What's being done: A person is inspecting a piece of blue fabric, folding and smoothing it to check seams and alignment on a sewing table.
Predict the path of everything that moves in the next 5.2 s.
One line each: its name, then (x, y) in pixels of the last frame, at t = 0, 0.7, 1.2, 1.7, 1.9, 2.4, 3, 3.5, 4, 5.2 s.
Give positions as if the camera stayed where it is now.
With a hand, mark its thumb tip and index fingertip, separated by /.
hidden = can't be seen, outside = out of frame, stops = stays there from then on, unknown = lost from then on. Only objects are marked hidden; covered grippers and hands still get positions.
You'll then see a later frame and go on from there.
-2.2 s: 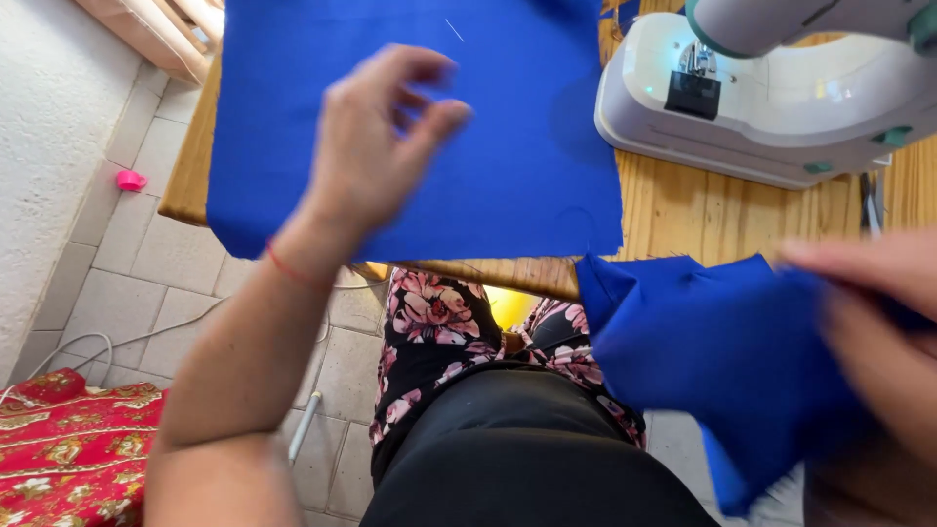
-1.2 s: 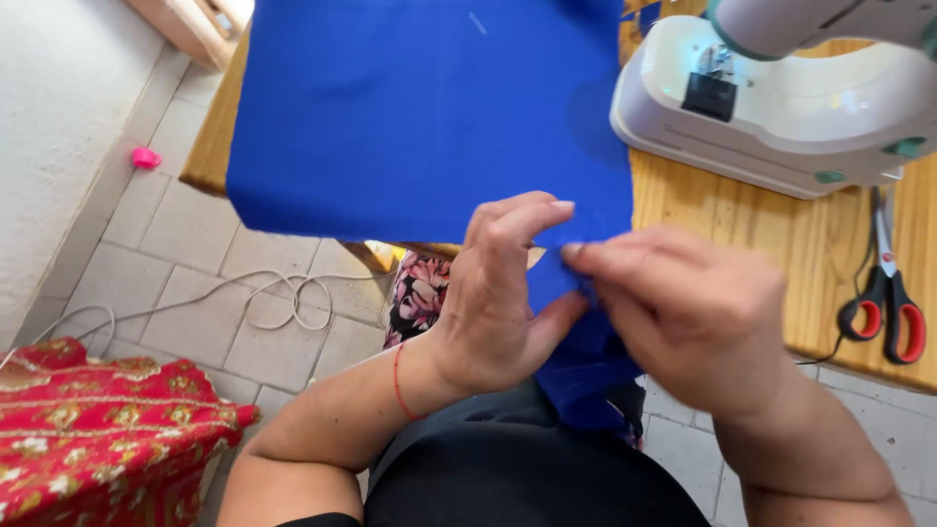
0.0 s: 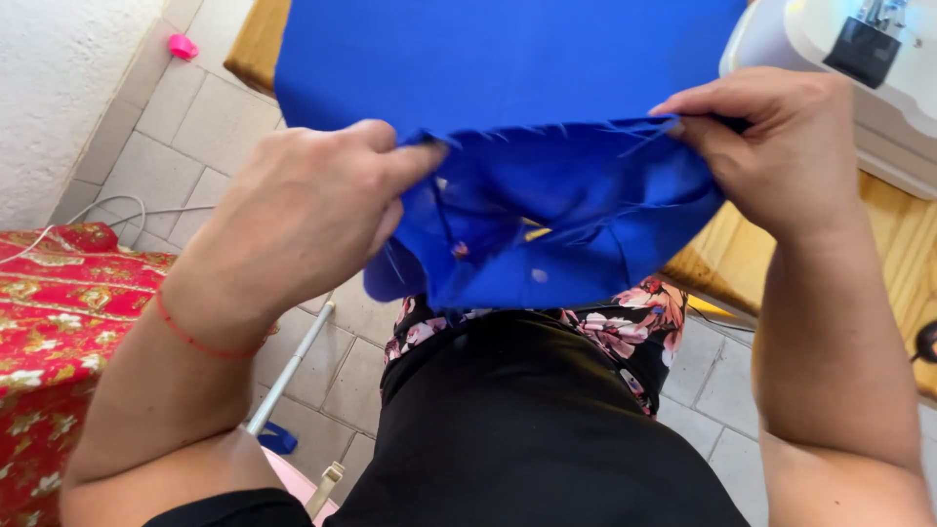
blue sewn fabric shorts: (542, 212) (431, 204) (502, 255) (510, 227) (519, 235) (518, 237) (509, 237) (527, 179) (541, 154) outside
left hand: (392, 188)/(434, 160) (278, 172)/(307, 48) (302, 226)/(305, 209) (343, 154)/(328, 148) (358, 162)/(348, 147) (348, 148)/(338, 147) (339, 149)/(335, 155) (344, 28)/(344, 28) outside outside
right hand: (680, 114)/(661, 109) (555, 266)/(510, 234) (693, 308)/(697, 300) (683, 222)/(699, 215) (686, 225)/(715, 208) (668, 212)/(695, 209) (676, 216)/(685, 214) (722, 120)/(729, 108) (775, 95)/(802, 89) (763, 88)/(774, 79)

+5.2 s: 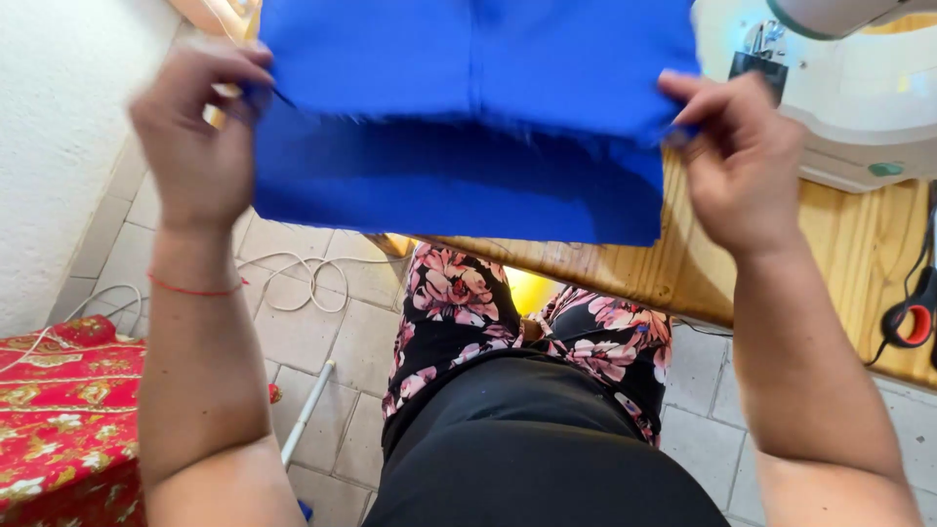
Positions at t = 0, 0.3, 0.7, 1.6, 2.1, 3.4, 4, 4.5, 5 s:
blue sewn fabric shorts: (476, 51) (477, 102) (478, 80) (495, 47) (490, 18) (488, 56) (494, 77) stops
flat blue fabric sheet: (461, 183) (461, 183) (461, 183) (479, 188) (294, 41) stops
left hand: (233, 107)/(264, 85) (291, 173)/(324, 173) (428, 40)/outside unknown
right hand: (676, 127)/(680, 121) (656, 204)/(629, 192) (542, 69)/outside outside (569, 66)/(575, 41) (634, 146)/(625, 148) (655, 146)/(642, 149) (658, 158)/(644, 164) (659, 161)/(637, 170)

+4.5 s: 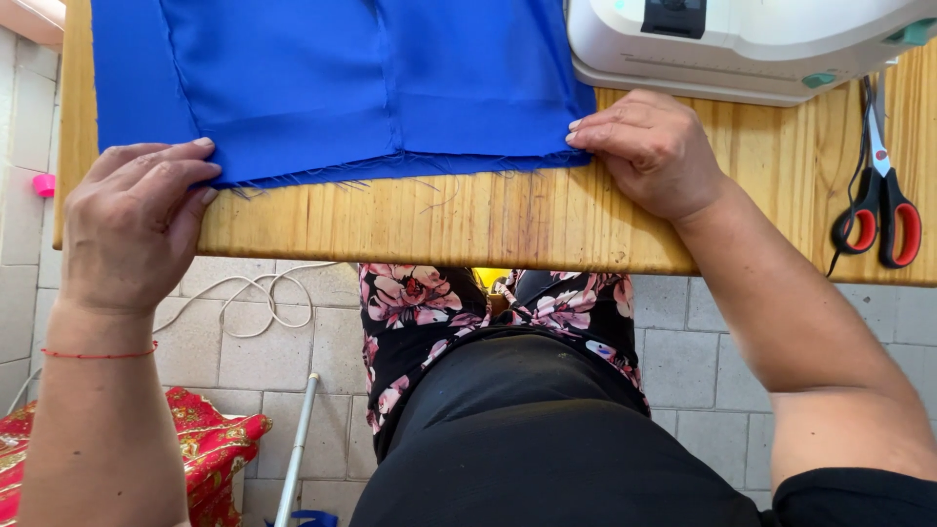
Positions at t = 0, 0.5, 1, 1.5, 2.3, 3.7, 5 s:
blue sewn fabric shorts: (381, 81) (377, 83) (409, 36) (356, 11) (352, 3) (363, 81) (360, 59)
left hand: (214, 177)/(215, 169) (193, 184)/(211, 180) (56, 188)/(70, 163) (186, 179)/(201, 181) (144, 168)/(173, 168) (161, 163)/(178, 172) (185, 168)/(174, 174)
right hand: (583, 132)/(570, 142) (584, 138)/(564, 149) (588, 130)/(573, 147) (581, 142)/(568, 148) (562, 141)/(553, 141) (566, 121)/(550, 137) (564, 131)/(551, 133)

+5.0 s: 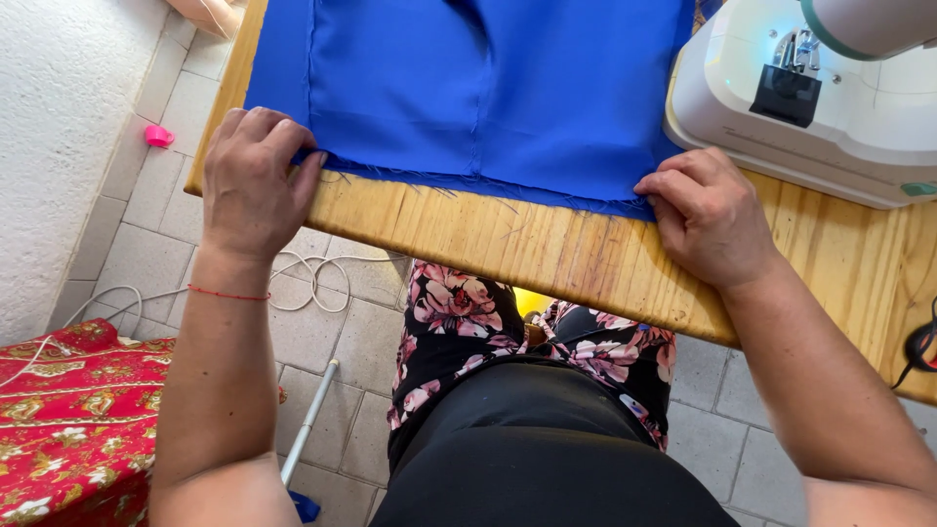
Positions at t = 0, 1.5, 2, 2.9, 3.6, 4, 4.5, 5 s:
blue sewn fabric shorts: (486, 88) (497, 53) (482, 98) (484, 86) (493, 137) (491, 139) stops
left hand: (315, 149)/(306, 152) (365, 106)/(377, 129) (346, 78)/(343, 104) (297, 202)/(300, 157) (301, 243)/(266, 236) (309, 235)/(265, 232) (313, 235)/(262, 231) (320, 284)/(323, 227)
right hand: (654, 188)/(641, 187) (655, 101)/(660, 96) (596, 165)/(607, 157) (696, 178)/(687, 160) (691, 208)/(710, 211) (704, 225)/(711, 215) (691, 211)/(708, 226) (692, 258)/(686, 219)

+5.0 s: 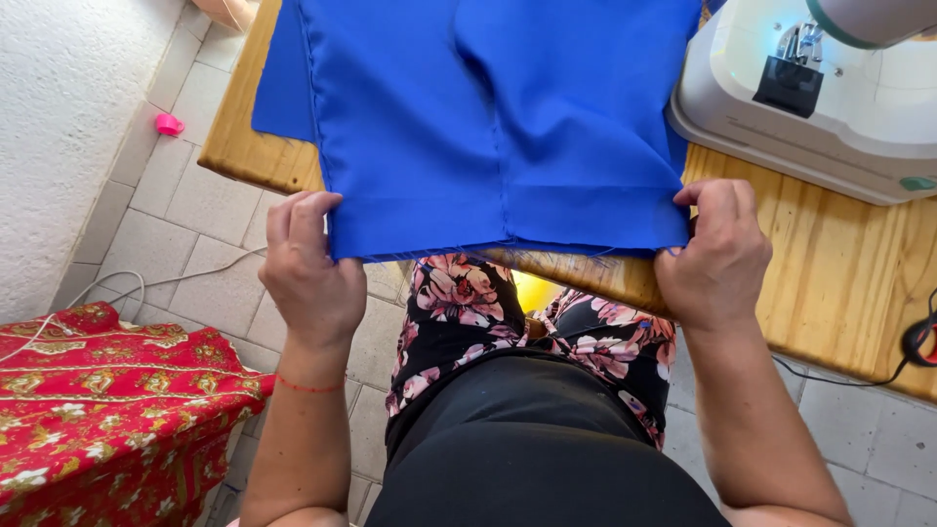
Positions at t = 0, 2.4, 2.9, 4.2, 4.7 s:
blue sewn fabric shorts: (498, 124) (492, 125) (506, 121) (502, 67) (501, 87)
white sewing machine: (817, 95) (817, 95) (933, 63) (826, 76) (826, 76)
left hand: (328, 253)/(335, 196) (320, 113)/(293, 102) (349, 118)/(322, 125) outside (331, 82)/(322, 22)
right hand: (695, 243)/(690, 204) outside/(767, 501) (763, 130)/(822, 90) (663, 32)/outside (636, 149)/(631, 114)

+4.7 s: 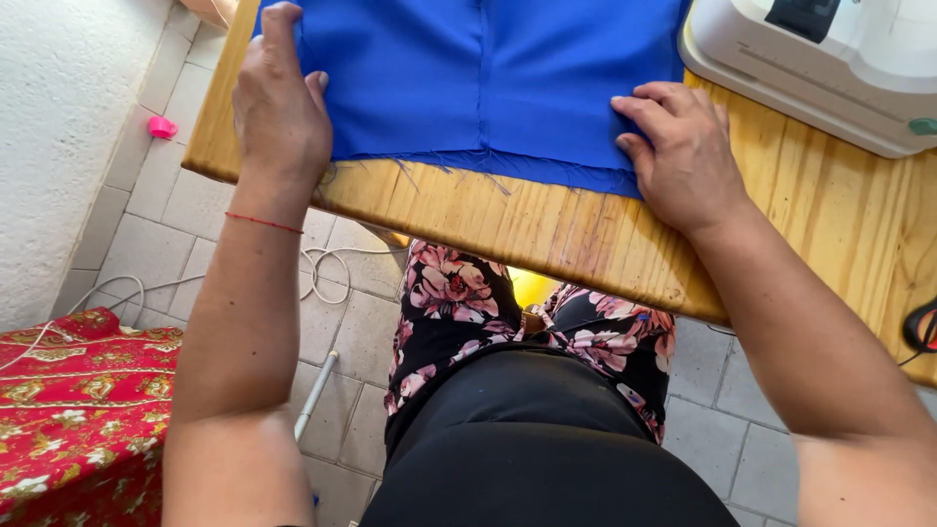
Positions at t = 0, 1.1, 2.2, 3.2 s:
blue sewn fabric shorts: (483, 76) (482, 86) (482, 80) (483, 22)
left hand: (310, 76)/(297, 14) (418, 140)/(423, 57) (307, 143)/(319, 141) (287, 9)/(297, 10)
right hand: (624, 136)/(618, 100) (562, 126)/(557, 59) (648, 153)/(639, 151) (600, 157)/(602, 74)

